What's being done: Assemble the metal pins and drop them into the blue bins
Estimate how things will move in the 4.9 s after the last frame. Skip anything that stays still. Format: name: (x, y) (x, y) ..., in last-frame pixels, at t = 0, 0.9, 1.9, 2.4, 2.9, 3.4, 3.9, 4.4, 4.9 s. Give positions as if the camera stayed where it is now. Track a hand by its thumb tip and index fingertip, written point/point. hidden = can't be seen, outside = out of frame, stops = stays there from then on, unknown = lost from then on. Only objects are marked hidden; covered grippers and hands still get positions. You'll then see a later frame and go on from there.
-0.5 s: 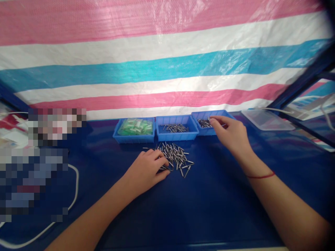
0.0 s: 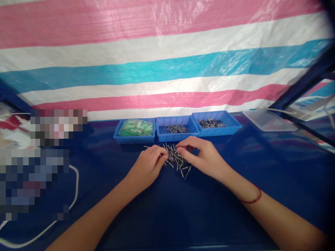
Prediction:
metal pin: hidden (150, 190) (152, 183) (164, 153) (173, 156) (169, 154) (194, 120) hidden hidden
left hand: (166, 157)/(167, 159) (175, 158)/(173, 157) (153, 192)/(147, 187) (165, 155)/(164, 157) (174, 160)/(171, 160) (170, 157)/(169, 156) (167, 154)/(169, 152) (168, 162)/(172, 159) (167, 156)/(168, 156)
right hand: (179, 150)/(177, 151) (176, 154)/(170, 152) (208, 123)/(206, 122) (177, 150)/(175, 150) (174, 155)/(172, 155) (177, 154)/(172, 154) (202, 126)/(199, 129) (199, 130)/(197, 126) (184, 151)/(177, 151)

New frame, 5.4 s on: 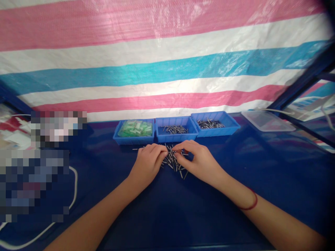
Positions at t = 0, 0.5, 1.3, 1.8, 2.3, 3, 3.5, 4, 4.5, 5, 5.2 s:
metal pin: (137, 149) (137, 149) (147, 147) (148, 149) (151, 145) (171, 155) (166, 154) (204, 117) hidden hidden hidden
metal pin: hidden hidden (146, 178) (146, 178) (146, 178) (146, 178) (146, 178) (146, 178) (150, 173) (166, 159) (170, 159)
left hand: (166, 154)/(168, 155) (173, 159)/(173, 157) (143, 149)/(146, 146) (146, 150)/(146, 149) (148, 146)/(147, 149) (175, 161)/(175, 155) (169, 158)/(165, 157) (154, 165)/(150, 166) (147, 172)/(149, 170) (165, 162)/(166, 163) (173, 164)/(173, 163)
right hand: (177, 155)/(172, 153) (175, 154)/(172, 154) (210, 121)/(209, 119) (197, 131)/(194, 127) (178, 152)/(176, 148) (176, 156)/(172, 159) (177, 157)/(172, 157) (209, 123)/(205, 124) (198, 131)/(195, 127) (173, 157)/(171, 154) (175, 156)/(173, 158)

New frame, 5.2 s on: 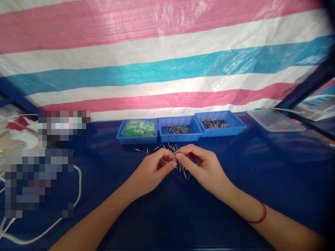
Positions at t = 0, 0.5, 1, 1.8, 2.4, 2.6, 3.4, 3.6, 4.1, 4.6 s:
metal pin: (174, 159) (174, 160) (194, 124) hidden hidden hidden hidden hidden hidden hidden
metal pin: (141, 151) (141, 151) (144, 155) (147, 160) (159, 158) (163, 155) (173, 158) (168, 155) (208, 117) hidden
left hand: (177, 164)/(176, 163) (177, 163)/(173, 164) (156, 155)/(155, 155) (142, 162)/(142, 164) (160, 159)/(161, 161) (162, 157)/(164, 157) (176, 162)/(172, 162) (171, 159)/(167, 157) (154, 156)/(155, 156) (159, 159)/(159, 160)
right hand: (178, 156)/(176, 158) (179, 159)/(175, 161) (203, 129)/(199, 131) (192, 139)/(190, 140) (184, 148)/(182, 151) (177, 155)/(175, 152) (177, 159)/(175, 159) (178, 159)/(175, 161) (213, 122)/(210, 124) (198, 134)/(196, 133)

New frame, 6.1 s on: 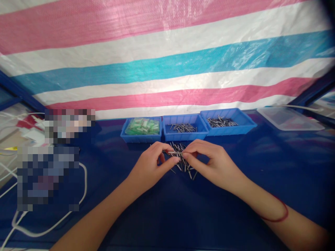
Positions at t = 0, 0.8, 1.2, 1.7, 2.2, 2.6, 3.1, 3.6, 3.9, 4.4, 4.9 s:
metal pin: hidden hidden (158, 152) (173, 160) (179, 162) (182, 160) (180, 159) (174, 157) (194, 133) hidden hidden
left hand: (176, 159)/(172, 153) (157, 157)/(159, 158) (155, 155)/(158, 152) (172, 159)/(178, 161) (180, 160)/(178, 164) (185, 166)/(186, 166) (185, 164)/(189, 163) (180, 159)/(177, 159) (171, 158)/(173, 153) (169, 166)/(171, 163) (170, 157)/(171, 159)
right hand: (186, 155)/(184, 160) (210, 129)/(209, 130) (199, 139)/(197, 141) (174, 169)/(175, 168) (177, 167)/(181, 171) (182, 156)/(185, 162) (182, 158)/(182, 161) (185, 158)/(183, 163) (200, 135)/(198, 139) (215, 123)/(215, 123) (189, 150)/(186, 151)

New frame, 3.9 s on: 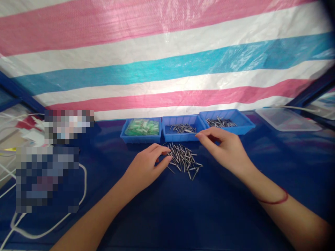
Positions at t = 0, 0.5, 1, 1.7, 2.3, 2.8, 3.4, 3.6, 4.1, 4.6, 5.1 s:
metal pin: hidden hidden (170, 156) (177, 160) (209, 121) hidden hidden hidden hidden hidden hidden
metal pin: hidden hidden hidden hidden hidden (173, 160) (177, 158) (177, 157) (177, 159) (181, 155) hidden
left hand: (171, 158)/(173, 154) (169, 166)/(171, 164) (170, 158)/(171, 160) (184, 163)/(181, 168) (173, 171)/(172, 160) (172, 162)/(172, 162) (175, 158)/(175, 157) (174, 155)/(174, 150) (177, 157)/(177, 155) (178, 158)/(180, 158) (180, 172)/(185, 167)
right hand: (199, 136)/(198, 140) (215, 124)/(215, 124) (189, 150)/(185, 151) (181, 160)/(179, 163) (215, 125)/(214, 128) (208, 130)/(206, 130) (179, 162)/(176, 164) (177, 162)/(176, 169) (177, 163)/(174, 169) (185, 155)/(186, 159) (224, 119)/(227, 115)

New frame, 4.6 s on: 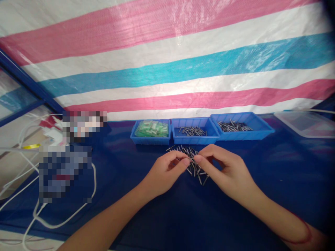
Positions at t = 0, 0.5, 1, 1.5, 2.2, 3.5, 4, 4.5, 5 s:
metal pin: hidden hidden hidden hidden hidden hidden (185, 164) (186, 162) (187, 156)
left hand: (189, 161)/(191, 161) (190, 176)/(195, 171) (189, 171)/(188, 170) (192, 169)/(190, 165) (186, 158)/(186, 159) (186, 173)/(188, 171) (186, 164)/(185, 164) (186, 159)/(185, 151) (182, 155)/(183, 155)
right hand: (197, 158)/(197, 163) (238, 122)/(242, 117) (208, 144)/(205, 144) (190, 162)/(187, 166) (187, 165)/(186, 172) (236, 125)/(235, 122) (208, 144)/(204, 143) (186, 167)/(188, 174) (190, 160)/(190, 161)

